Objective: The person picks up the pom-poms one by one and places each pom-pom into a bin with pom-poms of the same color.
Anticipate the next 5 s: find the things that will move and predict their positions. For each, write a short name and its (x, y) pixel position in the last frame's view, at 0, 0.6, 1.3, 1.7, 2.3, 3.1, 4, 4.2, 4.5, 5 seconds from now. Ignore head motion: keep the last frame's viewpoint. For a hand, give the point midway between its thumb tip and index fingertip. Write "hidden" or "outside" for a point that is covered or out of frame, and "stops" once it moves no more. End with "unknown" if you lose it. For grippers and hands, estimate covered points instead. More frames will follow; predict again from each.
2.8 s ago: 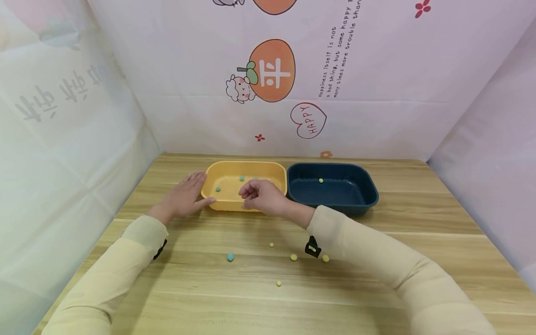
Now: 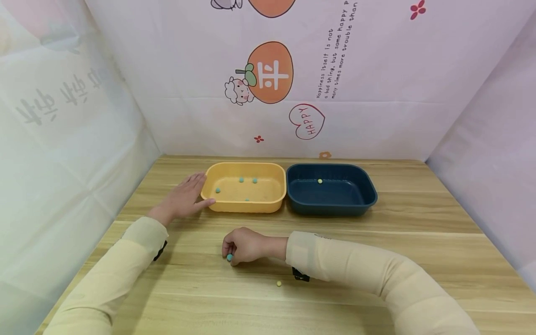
blue pom-pom: (229, 257) (231, 251) (236, 235) (240, 212) (250, 183) (249, 174) (251, 176) (249, 179) (246, 183) (246, 183)
right hand: (233, 261) (234, 254) (240, 237) (244, 215) (254, 185) (253, 176) (254, 179) (256, 178) stops

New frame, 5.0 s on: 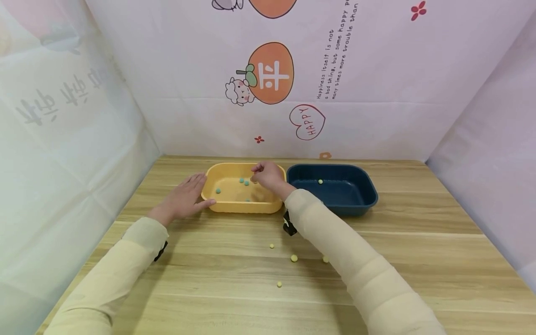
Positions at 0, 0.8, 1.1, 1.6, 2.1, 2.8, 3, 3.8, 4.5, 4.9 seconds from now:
right hand: (257, 175) (273, 172) (283, 171) (311, 172) (342, 174) (366, 184) (370, 186) (376, 194) stops

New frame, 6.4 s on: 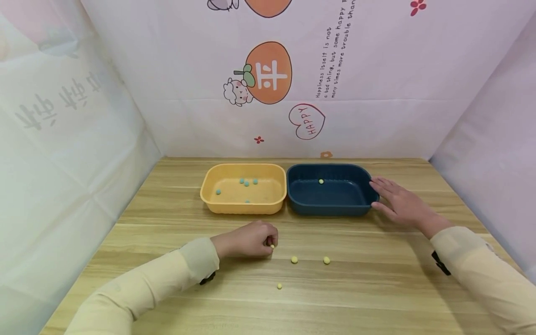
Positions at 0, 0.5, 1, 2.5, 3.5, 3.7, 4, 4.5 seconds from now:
small yellow pom-pom: (272, 246) (274, 240) (280, 224) (314, 177) (318, 200) stops
left hand: (277, 248) (280, 242) (285, 225) (321, 178) stops

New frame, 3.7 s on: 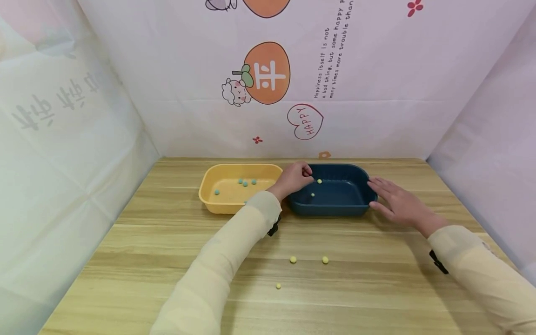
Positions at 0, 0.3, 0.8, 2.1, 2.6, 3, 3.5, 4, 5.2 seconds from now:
left hand: (317, 178) (317, 177) (318, 178) (296, 216) (288, 242) (288, 266) (286, 283) stops

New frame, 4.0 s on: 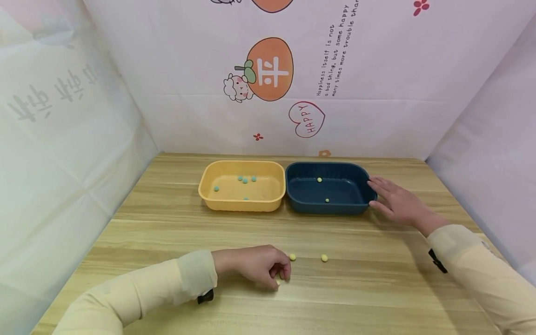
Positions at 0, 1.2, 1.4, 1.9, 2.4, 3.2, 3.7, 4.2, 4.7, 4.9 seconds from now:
small yellow pom-pom: (278, 282) (278, 282) (279, 282) (284, 271) (288, 246) (296, 210) (305, 189) (310, 178) hidden hidden
left hand: (286, 285) (285, 285) (286, 285) (291, 274) (296, 248) (303, 210) (313, 189) (317, 177) (321, 173) (321, 173)

